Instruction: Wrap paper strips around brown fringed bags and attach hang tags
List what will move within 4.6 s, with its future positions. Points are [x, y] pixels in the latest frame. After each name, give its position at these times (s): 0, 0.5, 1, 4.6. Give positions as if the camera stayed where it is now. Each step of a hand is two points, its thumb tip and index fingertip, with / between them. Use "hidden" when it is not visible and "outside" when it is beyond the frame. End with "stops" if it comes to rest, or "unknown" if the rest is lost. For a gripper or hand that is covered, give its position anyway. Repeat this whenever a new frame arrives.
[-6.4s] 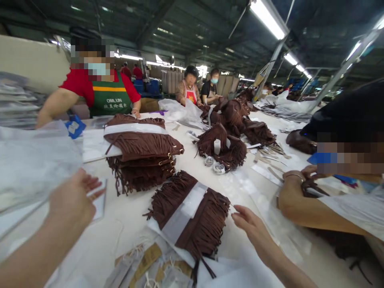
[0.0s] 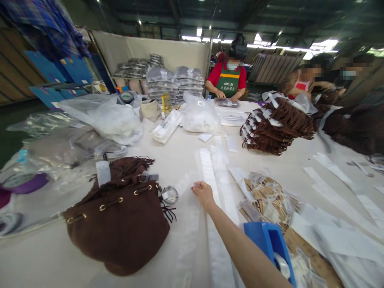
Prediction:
translucent white paper strip: [190, 228] [182, 223] [177, 224] [181, 210]
right hand: [190, 186]/[194, 186] [177, 181]/[181, 181] [174, 188]/[174, 185] [253, 140]/[256, 142]

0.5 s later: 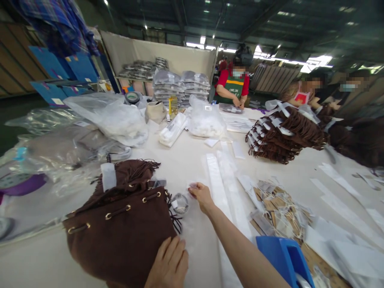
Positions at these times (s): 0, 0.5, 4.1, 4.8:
translucent white paper strip: [192, 236] [190, 238] [193, 221] [210, 223]
right hand: [186, 188]/[189, 188] [186, 196]/[185, 193] [265, 149]/[268, 150] unknown

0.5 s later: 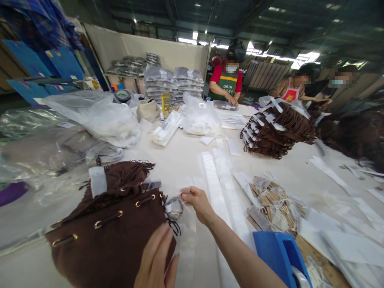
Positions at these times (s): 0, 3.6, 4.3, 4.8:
translucent white paper strip: [187, 240] [190, 223] [208, 223] [203, 209]
right hand: [182, 197]/[181, 194] [261, 145]/[263, 146] unknown

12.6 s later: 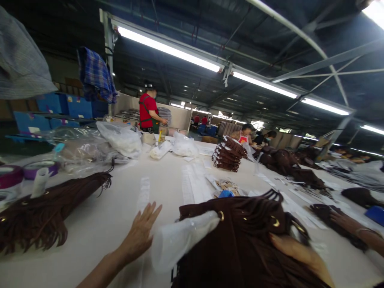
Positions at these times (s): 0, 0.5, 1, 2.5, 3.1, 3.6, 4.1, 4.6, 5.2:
brown fringed bag with coiled strap: hidden [167, 237] [128, 243] [128, 242] [129, 242] [129, 240] [128, 239] [130, 239] [133, 236]
left hand: [164, 226]/[161, 209] [98, 241]/[106, 234] [76, 237]/[72, 235] [121, 226]/[123, 219] [100, 247]/[93, 245] [96, 249]/[90, 242] [88, 246]/[77, 247] [98, 232]/[98, 228] [98, 233]/[102, 231]

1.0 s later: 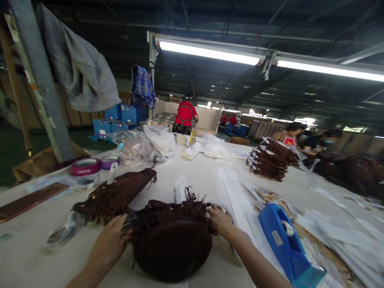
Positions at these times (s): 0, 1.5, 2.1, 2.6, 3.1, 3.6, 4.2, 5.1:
left hand: [135, 222]/[132, 220] [167, 220]/[169, 215] [152, 236]/[146, 232] [150, 237]/[144, 229] [144, 233]/[135, 231] [151, 223]/[151, 219] [151, 223]/[153, 222] [150, 230]/[144, 223]
right hand: [205, 214]/[205, 214] [187, 230]/[185, 223] [201, 238]/[203, 221] [204, 240]/[205, 236] [203, 241]/[211, 244] [204, 242]/[210, 244] [203, 242]/[209, 244] [205, 241]/[207, 235]

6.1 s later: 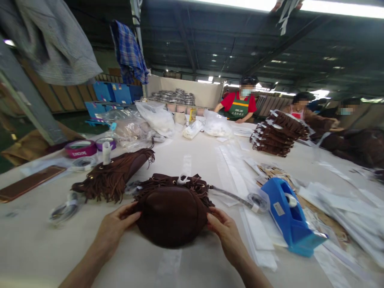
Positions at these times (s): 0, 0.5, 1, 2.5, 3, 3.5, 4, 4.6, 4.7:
left hand: [142, 214]/[139, 204] [142, 204]/[137, 202] [140, 217]/[135, 218] [171, 239]/[182, 227] [164, 249]/[185, 230] [163, 249]/[182, 230] [172, 218]/[172, 203] [133, 227]/[142, 213] [132, 228]/[139, 216]
right hand: [210, 216]/[208, 210] [208, 215]/[212, 212] [209, 223]/[214, 224] [167, 243]/[162, 230] [181, 225]/[175, 220] [187, 222]/[181, 208] [182, 225]/[179, 211] stops

